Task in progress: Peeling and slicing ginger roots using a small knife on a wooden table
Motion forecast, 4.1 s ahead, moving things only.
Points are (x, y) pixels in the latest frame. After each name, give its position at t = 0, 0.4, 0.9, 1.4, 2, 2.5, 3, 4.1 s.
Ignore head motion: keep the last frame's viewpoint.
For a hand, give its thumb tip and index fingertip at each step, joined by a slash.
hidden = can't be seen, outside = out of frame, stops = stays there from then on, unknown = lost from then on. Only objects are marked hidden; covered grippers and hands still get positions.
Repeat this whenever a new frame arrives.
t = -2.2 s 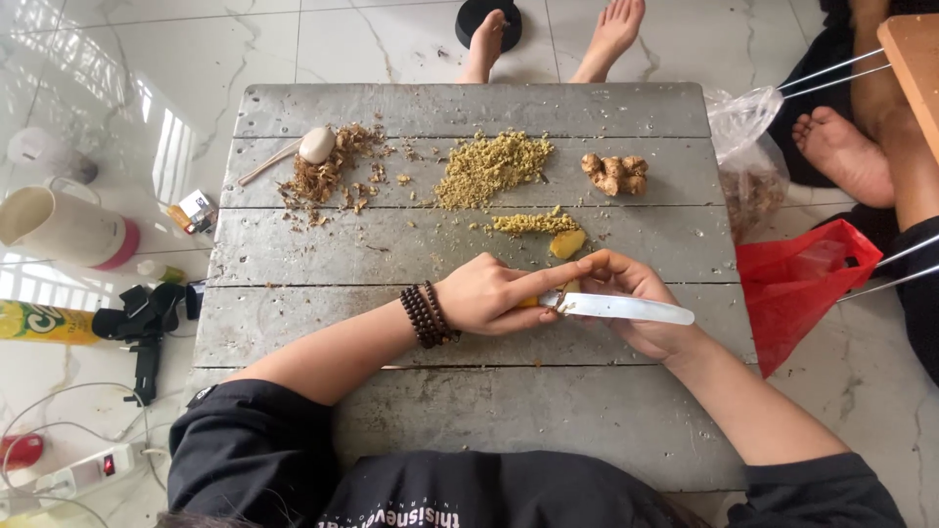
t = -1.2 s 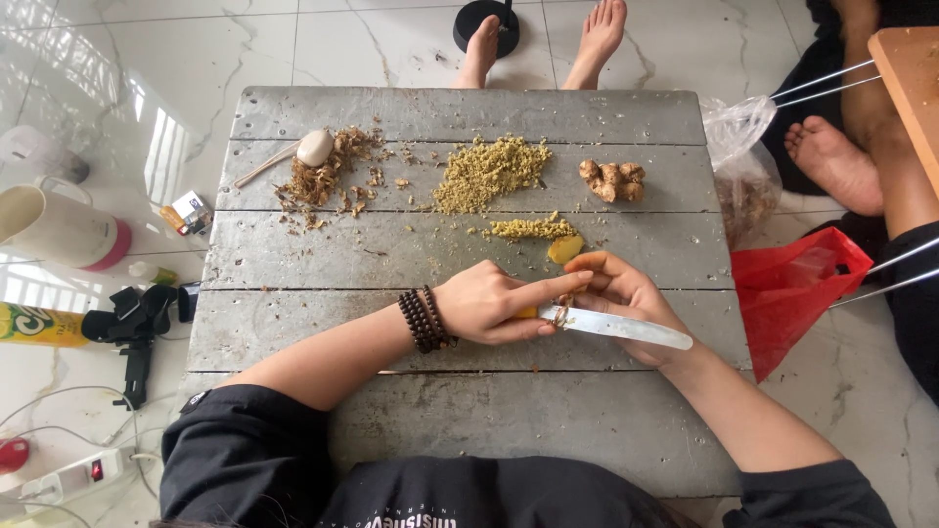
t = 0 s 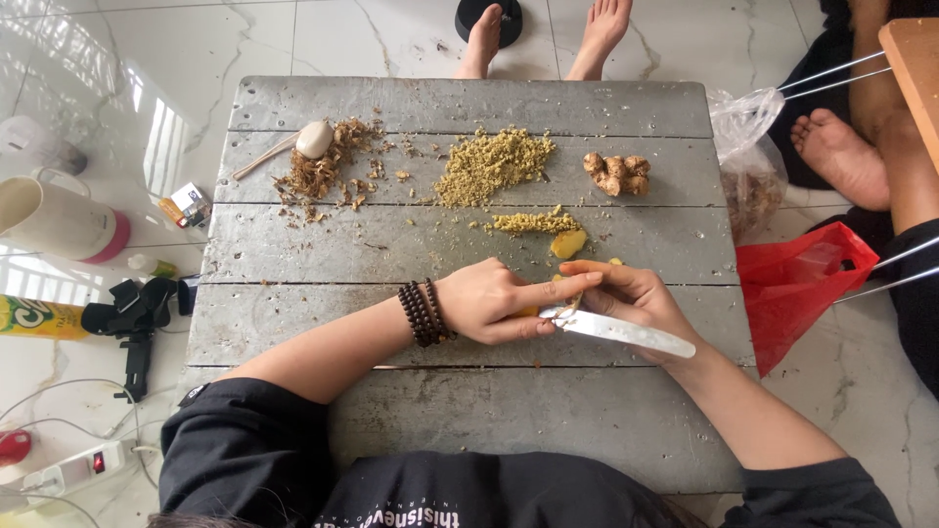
small knife with yellow handle: (602, 327) (602, 332) (603, 320) (606, 301) (603, 312) (602, 315) (603, 297) (441, 98)
knobby cut ginger piece: (572, 301) hidden hidden hidden (580, 283) (571, 291) (578, 304) (571, 285)
left hand: (545, 329)/(590, 277) (541, 331)/(588, 279) (549, 327)/(589, 294) (551, 311)/(591, 275) (546, 319)/(579, 255) (545, 320)/(578, 261) (544, 307)/(578, 261) (416, 142)/(418, 83)

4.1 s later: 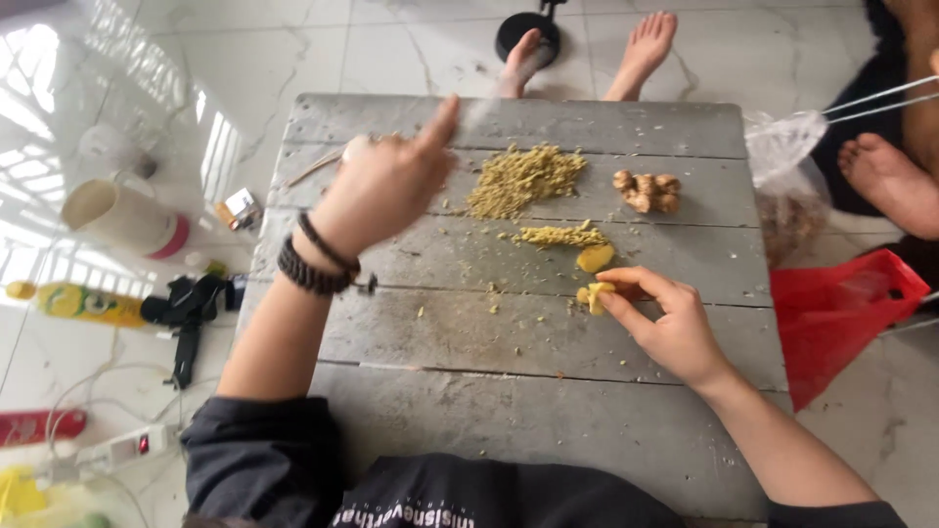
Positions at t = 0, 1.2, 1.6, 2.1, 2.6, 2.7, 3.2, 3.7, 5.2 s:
small knife with yellow handle: (472, 117) (520, 245) (535, 226) (585, 228) (640, 231) (650, 282) (640, 311) stops
knobby cut ginger piece: (594, 296) (566, 295) (576, 285) stops
left hand: (448, 158)/(451, 104) (484, 261)/(510, 220) (488, 255)/(524, 199) (528, 283)/(567, 222) (577, 281)/(607, 215) (599, 322)/(612, 238) (590, 323)/(623, 273) (588, 330)/(623, 279) (586, 325)/(624, 286)
right hand: (602, 300)/(601, 281) (590, 305)/(562, 302) (599, 296)/(607, 289) (621, 294)/(623, 272) (621, 295)/(623, 280) (639, 295)/(640, 271) (627, 306)/(639, 284) (625, 299)/(636, 280) (624, 310)/(632, 286)

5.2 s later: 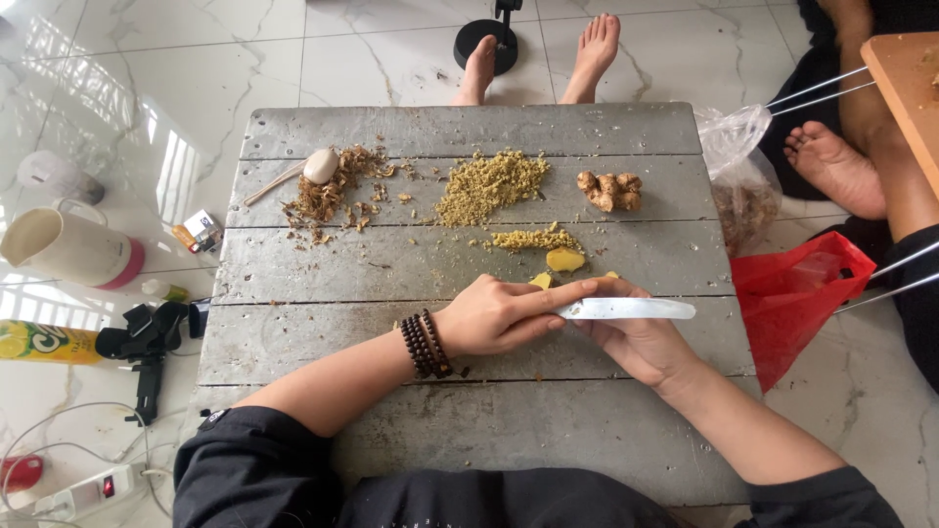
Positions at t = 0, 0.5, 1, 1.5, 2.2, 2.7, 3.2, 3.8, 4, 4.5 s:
small ginger nub: hidden hidden (577, 297) hidden hidden (603, 292) (603, 291) (586, 299) hidden hidden
right hand: (593, 307)/(600, 283) (604, 302)/(605, 284) (596, 305)/(598, 276) (597, 307)/(604, 282) (597, 307)/(600, 281) (600, 308)/(588, 262) (597, 312)/(594, 257) (600, 308)/(593, 242) stops

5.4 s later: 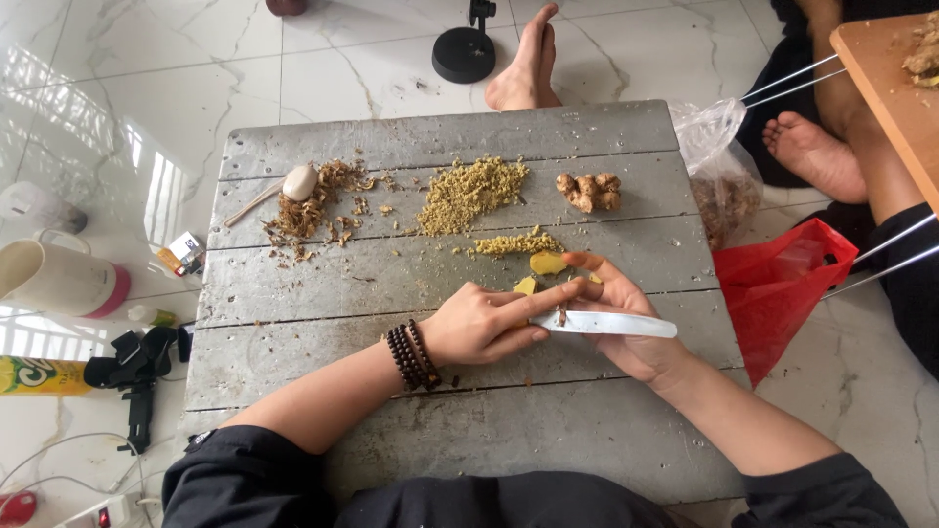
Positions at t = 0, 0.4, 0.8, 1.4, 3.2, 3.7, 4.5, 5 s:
small knife with yellow handle: (587, 321) (588, 323) (585, 299) (591, 332) (414, 212) (343, 159) (558, 272) (583, 328)
left hand: (543, 335)/(571, 288) (541, 335)/(572, 291) (538, 319)/(564, 277) (540, 338)/(571, 294) (383, 217)/(397, 224) (344, 158)/(383, 147) (535, 324)/(535, 314) (535, 341)/(552, 285)
right hand: (576, 306)/(570, 251) (581, 308)/(577, 258) (581, 303)/(568, 298) (573, 316)/(563, 312) (550, 322)/(547, 318) (550, 311)/(543, 305) (549, 324)/(542, 314) (571, 311)/(564, 305)

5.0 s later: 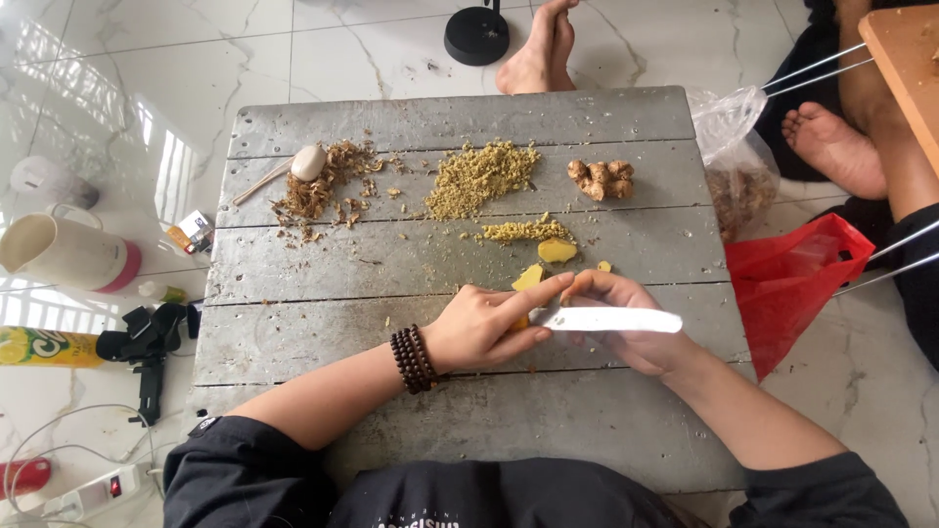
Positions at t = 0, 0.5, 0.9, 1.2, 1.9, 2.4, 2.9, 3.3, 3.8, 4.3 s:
small knife with yellow handle: (590, 318) (590, 323) (588, 323) (593, 320) (589, 318) (590, 308) (391, 139) (383, 141) (391, 146) (430, 146)
small ginger nub: hidden hidden hidden hidden hidden hidden (555, 306) (544, 306) (536, 297) (536, 302)
left hand: (540, 330)/(560, 274) (543, 333)/(567, 284) (543, 334)/(570, 284) (547, 332)/(575, 287) (545, 334)/(574, 294) (537, 326)/(566, 287) (400, 176)/(357, 128) (402, 179)/(349, 137) (411, 179)/(419, 166) (435, 187)/(443, 187)
right hand: (578, 301)/(570, 295) (575, 300)/(571, 296) (573, 301)/(570, 300) (580, 304)/(575, 299) (571, 315)/(568, 303) (568, 315)/(559, 308) (563, 308)/(557, 300) (549, 310)/(548, 305) (543, 297)/(536, 291) (557, 274)/(553, 241)

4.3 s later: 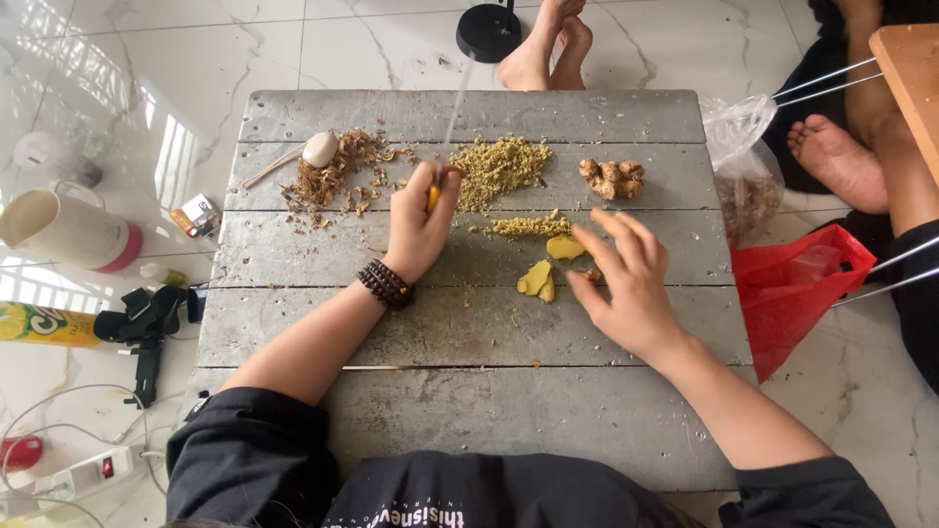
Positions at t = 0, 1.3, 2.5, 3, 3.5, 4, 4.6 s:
small knife with yellow handle: (449, 135) (520, 223) (592, 300) (593, 312) stops
oval ginger slice: (565, 246) (564, 273) (587, 268) (581, 274) (582, 284) stops
left hand: (451, 177)/(459, 177) (492, 243)/(503, 219) (542, 310)/(567, 251) (545, 317)/(569, 252) (545, 320)/(578, 271) stops
right hand: (569, 269)/(566, 236) (570, 287)/(563, 278) (605, 284)/(603, 257) (591, 290)/(591, 269) (590, 297)/(582, 272) stops

